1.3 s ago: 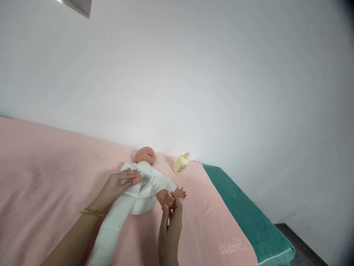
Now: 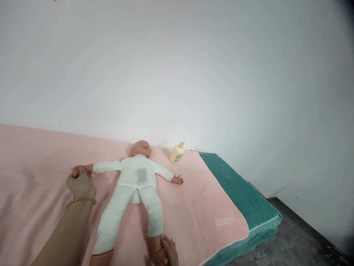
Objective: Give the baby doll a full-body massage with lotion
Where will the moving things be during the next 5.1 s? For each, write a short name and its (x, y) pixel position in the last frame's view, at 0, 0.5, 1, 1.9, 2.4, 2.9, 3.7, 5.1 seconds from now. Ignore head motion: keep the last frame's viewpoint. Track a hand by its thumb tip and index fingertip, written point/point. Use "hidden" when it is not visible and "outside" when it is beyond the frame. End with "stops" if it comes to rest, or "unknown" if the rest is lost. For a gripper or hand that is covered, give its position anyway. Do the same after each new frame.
left hand: (84, 169)/(83, 170) (104, 160)/(95, 154) (132, 173)/(134, 169) (89, 163)/(86, 159) unknown
right hand: (148, 238)/(161, 215) (142, 154)/(143, 150) (156, 194)/(163, 182) (166, 230)/(173, 212) unknown

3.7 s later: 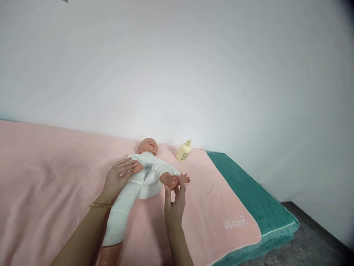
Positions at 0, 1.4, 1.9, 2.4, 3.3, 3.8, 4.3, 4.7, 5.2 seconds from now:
left hand: (136, 169)/(137, 164) (98, 162)/(97, 161) (93, 165)/(95, 163) (128, 162)/(124, 157) (138, 173)/(141, 169) (121, 161)/(120, 156) (100, 164)/(95, 165) (103, 166)/(94, 163) (125, 162)/(123, 154)

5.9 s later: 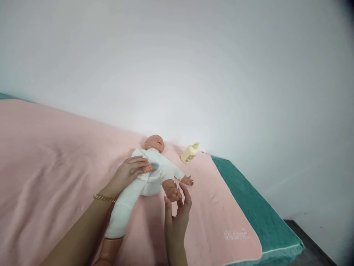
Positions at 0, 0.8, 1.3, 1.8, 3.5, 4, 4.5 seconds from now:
left hand: (144, 168)/(148, 164) (107, 157)/(105, 156) (106, 158)/(104, 157) (122, 152)/(115, 147) (104, 154)/(104, 158) (106, 154)/(111, 156) (123, 153)/(118, 147)
right hand: (169, 198)/(181, 186) (163, 254)/(174, 234) (161, 255)/(173, 234) (174, 238)/(180, 221) unknown

